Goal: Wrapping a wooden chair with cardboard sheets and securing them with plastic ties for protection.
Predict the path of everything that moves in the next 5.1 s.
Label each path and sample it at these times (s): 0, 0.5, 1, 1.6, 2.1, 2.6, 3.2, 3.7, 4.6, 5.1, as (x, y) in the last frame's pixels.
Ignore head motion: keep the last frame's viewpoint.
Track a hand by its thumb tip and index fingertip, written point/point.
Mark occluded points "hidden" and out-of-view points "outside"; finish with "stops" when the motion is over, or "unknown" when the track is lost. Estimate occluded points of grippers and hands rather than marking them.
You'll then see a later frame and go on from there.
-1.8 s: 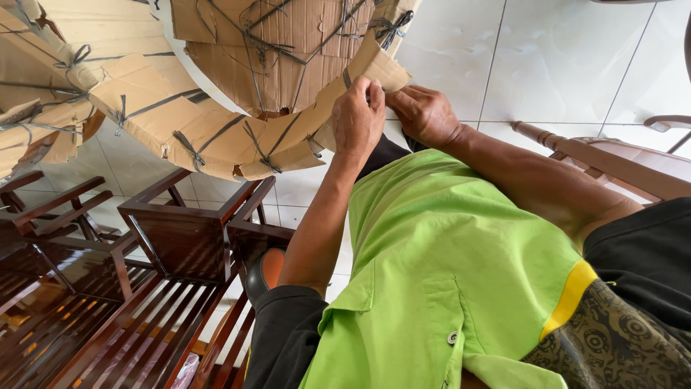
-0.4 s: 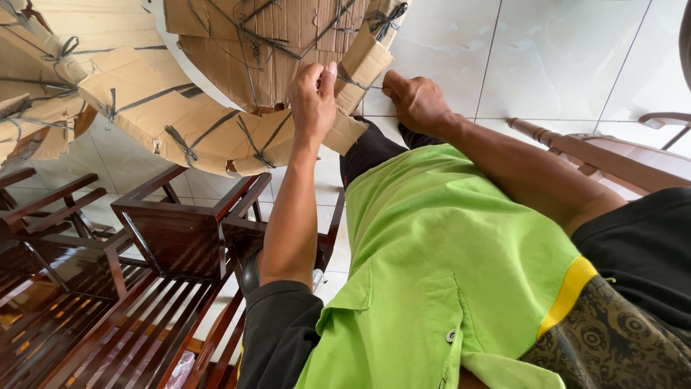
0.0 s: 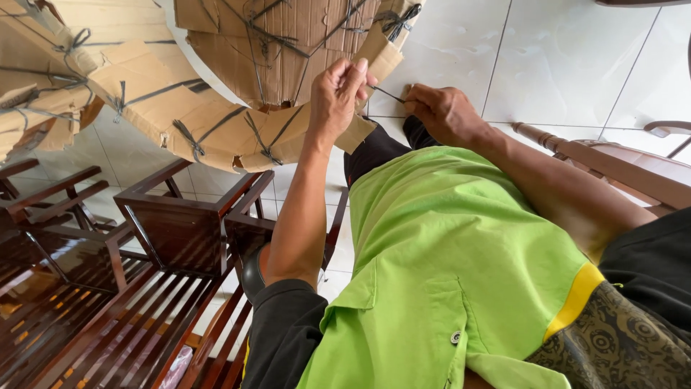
dark plastic tie: (376, 89) (367, 67) (361, 67) (360, 66) (364, 65) (359, 62) (360, 73) (361, 75) (365, 69) (365, 69)
left hand: (363, 66)/(367, 78) (378, 80)/(373, 86) (372, 69)/(375, 73) (371, 64)/(366, 58) (365, 81)/(351, 48) (363, 79)/(350, 54) (359, 79)/(371, 98) (357, 79)/(358, 86) (423, 357)/(459, 386) (148, 383)/outside
right hand: (407, 100)/(413, 108) (395, 30)/(387, 36) (391, 70)/(383, 77) (377, 82)/(384, 82) (372, 73)/(374, 69) (372, 75)/(365, 74) (372, 84)/(369, 87) (373, 88)/(375, 86) (399, 59)/(395, 55) (403, 45)/(395, 43)

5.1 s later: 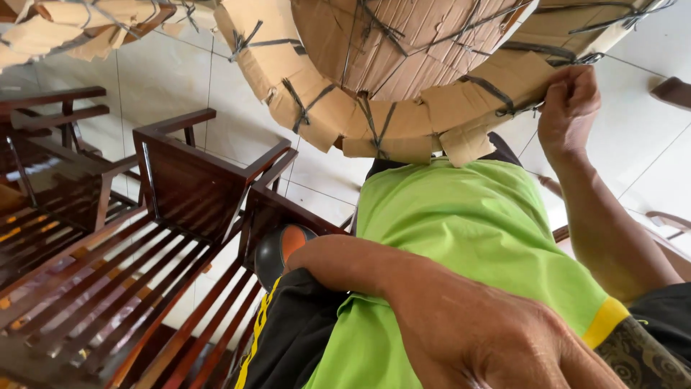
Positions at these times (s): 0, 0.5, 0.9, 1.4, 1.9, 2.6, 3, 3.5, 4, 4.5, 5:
dark plastic tie: hidden hidden outside outside outside (455, 143) (494, 182) (469, 156) (473, 158) (449, 118) (450, 112)
left hand: outside (486, 268)/(535, 336) (347, 92)/(316, 79) (334, 116)/(321, 102) (328, 119)/(322, 104) (377, 93)/(401, 99) (426, 146)/(443, 161) (477, 176)/(479, 188) (444, 202)/(445, 215) (452, 166)/(460, 183) (445, 163)/(448, 166)
right hand: (561, 92)/(554, 88) (566, 88)/(552, 86) outside (482, 1)/outside outside (501, 159)/(489, 157) (537, 152)/(522, 147) (477, 159)/(466, 161) (499, 111)/(496, 122) (449, 35)/(450, 43) (452, 79)/(452, 69)

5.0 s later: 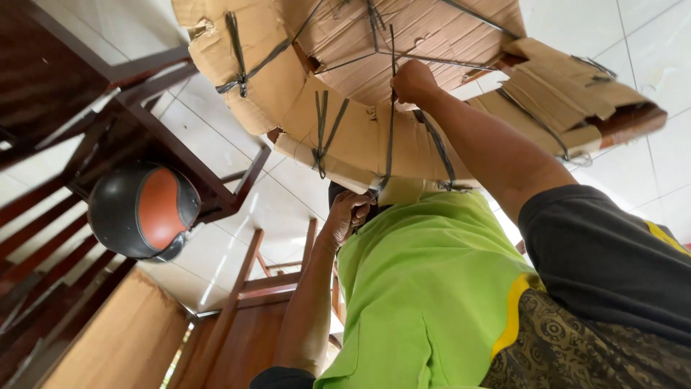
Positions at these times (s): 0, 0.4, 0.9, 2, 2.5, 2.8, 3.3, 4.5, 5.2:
dark plastic tie: (390, 146) (391, 157) (399, 159) (444, 143) (426, 161) (399, 172) (395, 163) (411, 184) (420, 191)
left hand: (367, 200)/(369, 205) (363, 194)/(368, 195) (359, 184)/(365, 180) (382, 134)/(370, 129) (378, 152)/(388, 163) (371, 181)/(376, 193) (385, 190)/(385, 204) (409, 182)/(394, 186) (412, 193)/(398, 195)
right hand: (402, 104)/(406, 93) (385, 92)/(381, 93) (398, 104)/(404, 107) (381, 86)/(378, 90) (372, 71)/(368, 75) (383, 142)/(378, 141) (397, 202)/(390, 208) (407, 204)/(406, 211) (429, 211)/(420, 219)

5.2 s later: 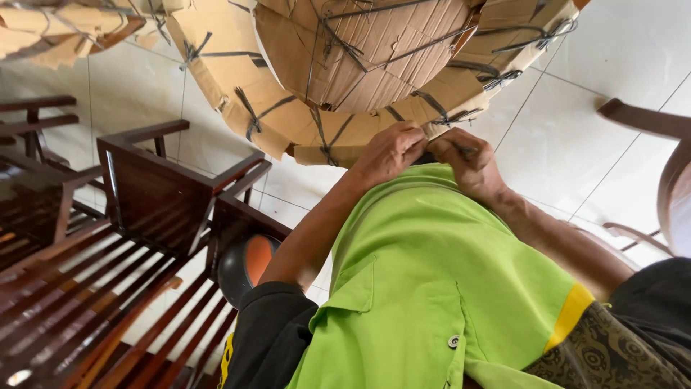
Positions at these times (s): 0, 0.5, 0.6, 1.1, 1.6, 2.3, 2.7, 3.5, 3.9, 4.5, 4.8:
dark plastic tie: (423, 135) (413, 136) (414, 135) (421, 141) (419, 139) (408, 144) (406, 135) (419, 142) (411, 128) stops
left hand: (424, 144)/(414, 151) (422, 145)/(415, 149) (421, 145)/(413, 149) (421, 139)/(412, 143) (414, 126)/(402, 136) (407, 150)/(400, 150) (392, 133)/(388, 136) (419, 153)/(415, 146) (418, 148)/(419, 142) (421, 139)/(417, 135) (420, 135)/(412, 127)
right hand: (433, 143)/(432, 155) (420, 151)/(423, 123) (416, 154)/(418, 124) (416, 145)/(425, 139) (418, 146)/(416, 150) (415, 147)/(415, 147) (427, 147)/(427, 160) (434, 142)/(433, 157) (447, 136)/(434, 129) (425, 146)/(425, 151) (416, 144)/(423, 141)

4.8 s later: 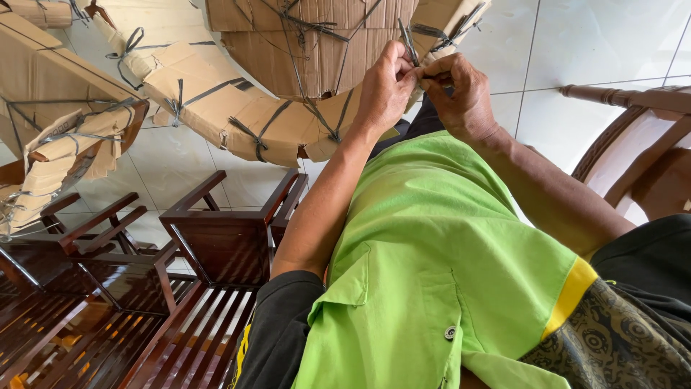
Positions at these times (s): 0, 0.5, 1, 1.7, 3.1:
left hand: (424, 70)/(410, 65) (409, 85)/(410, 51) (412, 78)/(413, 50) (415, 84)/(412, 79) (406, 85)/(410, 85)
right hand: (423, 82)/(429, 75) (427, 78)/(426, 75) (426, 76)/(419, 75) (427, 77)/(421, 86) (424, 75)/(422, 87)

